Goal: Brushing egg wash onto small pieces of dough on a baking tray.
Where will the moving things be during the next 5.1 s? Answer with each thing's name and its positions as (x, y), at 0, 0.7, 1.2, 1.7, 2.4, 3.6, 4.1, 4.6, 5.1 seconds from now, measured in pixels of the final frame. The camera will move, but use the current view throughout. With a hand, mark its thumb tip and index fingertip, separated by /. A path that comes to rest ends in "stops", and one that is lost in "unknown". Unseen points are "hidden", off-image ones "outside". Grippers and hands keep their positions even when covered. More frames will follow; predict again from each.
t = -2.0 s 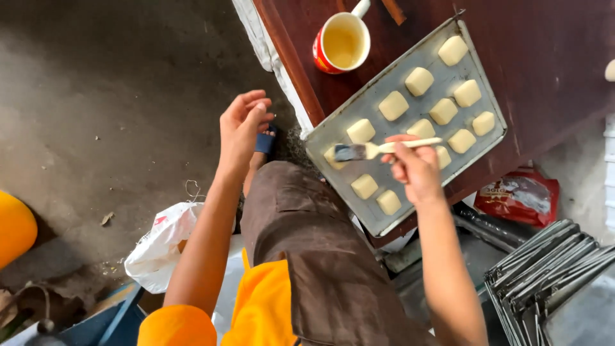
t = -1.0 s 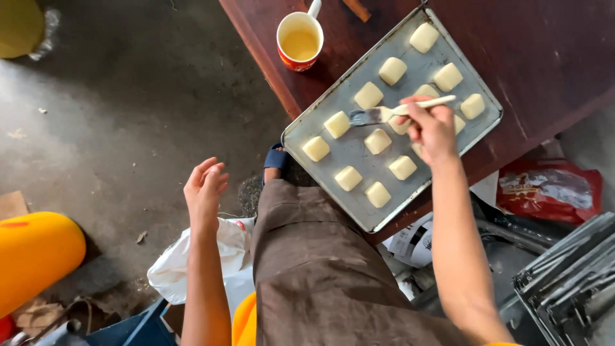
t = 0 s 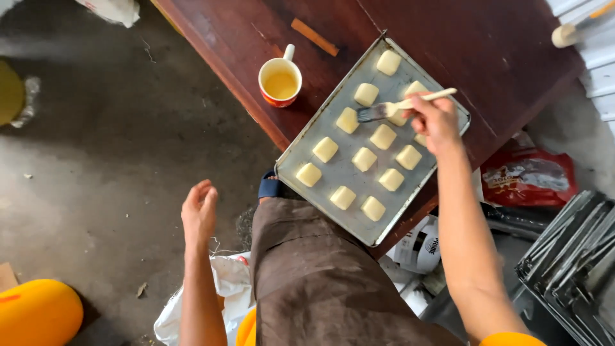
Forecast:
pastry brush with cream handle: (404, 105) (430, 70) (446, 58) (418, 75) (464, 90) (438, 113) (451, 123) (432, 139) (438, 151)
left hand: (213, 192)/(208, 183) (222, 246)/(222, 244) (201, 218)/(201, 214) (234, 254)/(233, 250) (215, 214)/(215, 211) (226, 213)/(228, 210) (224, 219)/(224, 216) (238, 266)/(237, 264) (224, 219)/(225, 215)
right hand: (415, 97)/(408, 99) (441, 63)/(433, 66) (458, 50)/(452, 54) (428, 68)/(424, 69) (478, 85)/(470, 86) (454, 113)/(448, 112) (460, 126)/(457, 123) (443, 138)/(438, 135) (449, 151)/(443, 148)

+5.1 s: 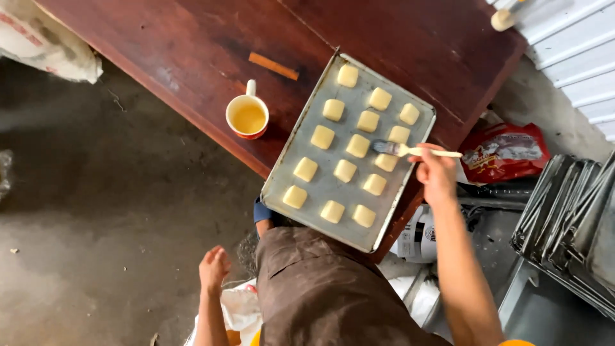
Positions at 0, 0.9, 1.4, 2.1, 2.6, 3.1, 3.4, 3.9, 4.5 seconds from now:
pastry brush with cream handle: (413, 151) (386, 163) (371, 194) (393, 202) (414, 184) (430, 174) (442, 169) (434, 135) (463, 123)
left hand: (222, 253)/(223, 249) (238, 289)/(237, 286) (235, 268)/(234, 264) (232, 264)/(231, 260) (240, 271)/(238, 269) (232, 250)/(233, 248) (226, 255)/(225, 252) (244, 281)/(242, 279) (231, 237)/(233, 234)
right hand: (423, 149)/(417, 148) (397, 162)/(390, 159) (380, 188)/(372, 187) (403, 199)/(397, 196) (434, 184)/(426, 180) (439, 168)/(435, 165) (453, 164)/(449, 161) (452, 135)/(446, 134) (472, 119)/(466, 118)

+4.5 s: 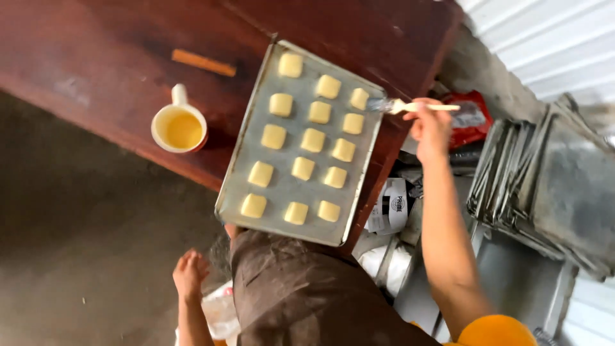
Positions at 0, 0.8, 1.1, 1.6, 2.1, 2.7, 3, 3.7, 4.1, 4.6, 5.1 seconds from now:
pastry brush with cream handle: (409, 107) (398, 96) (407, 100) (200, 135) (192, 113) (192, 113) (192, 113) (192, 113) (157, 124) (175, 107) (191, 93)
metal baking tray with fifteen dough pieces: (303, 144) (303, 144) (303, 144) (303, 144) (305, 149) (317, 171) (311, 208) (306, 210) (299, 188) hidden hidden
left hand: (193, 256)/(195, 251) (220, 293)/(218, 290) (213, 284)/(214, 281) (187, 249)/(190, 244) (220, 211)/(230, 212) (266, 260)/(259, 233) (250, 290)/(243, 263) (227, 277)/(235, 259) (220, 255)/(220, 241) unknown
right hand: (417, 103)/(412, 102) (412, 96)/(406, 93) (414, 97)/(410, 95) (199, 138)/(196, 125) (357, 211)/(365, 201) (372, 242)/(372, 231) (375, 261)/(380, 251) (196, 128)/(219, 103) (164, 118)/(154, 103) unknown

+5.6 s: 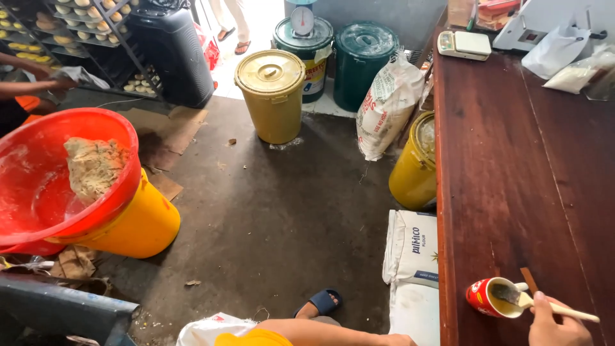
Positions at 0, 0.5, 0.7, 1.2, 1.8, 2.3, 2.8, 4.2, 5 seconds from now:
pastry brush with cream handle: (540, 304) (543, 308) (542, 309) (548, 311) (563, 315) (584, 332) outside outside (532, 304)
right hand: (542, 299)/(539, 304) (547, 303)/(544, 308) (546, 304)/(542, 308) (553, 310)/(550, 313) (555, 318)/(557, 306) (592, 327)/(582, 329) outside outside outside

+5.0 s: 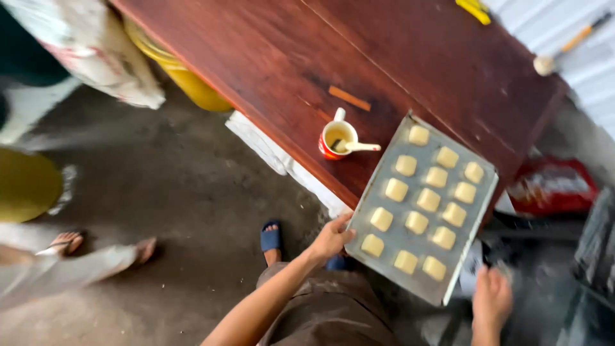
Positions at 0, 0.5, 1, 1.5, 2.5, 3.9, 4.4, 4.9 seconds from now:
metal baking tray with fifteen dough pieces: (425, 207) (441, 214) (481, 244) outside hidden hidden hidden hidden
left hand: (355, 232)/(357, 213) (371, 237)/(372, 221) (383, 248)/(386, 225) outside unknown

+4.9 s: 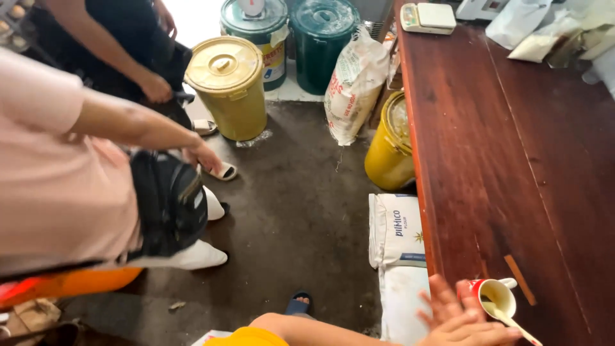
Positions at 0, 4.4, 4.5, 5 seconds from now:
left hand: outside/(571, 321) outside outside (460, 278)/(452, 244)
right hand: (506, 307)/(466, 279) outside outside outside

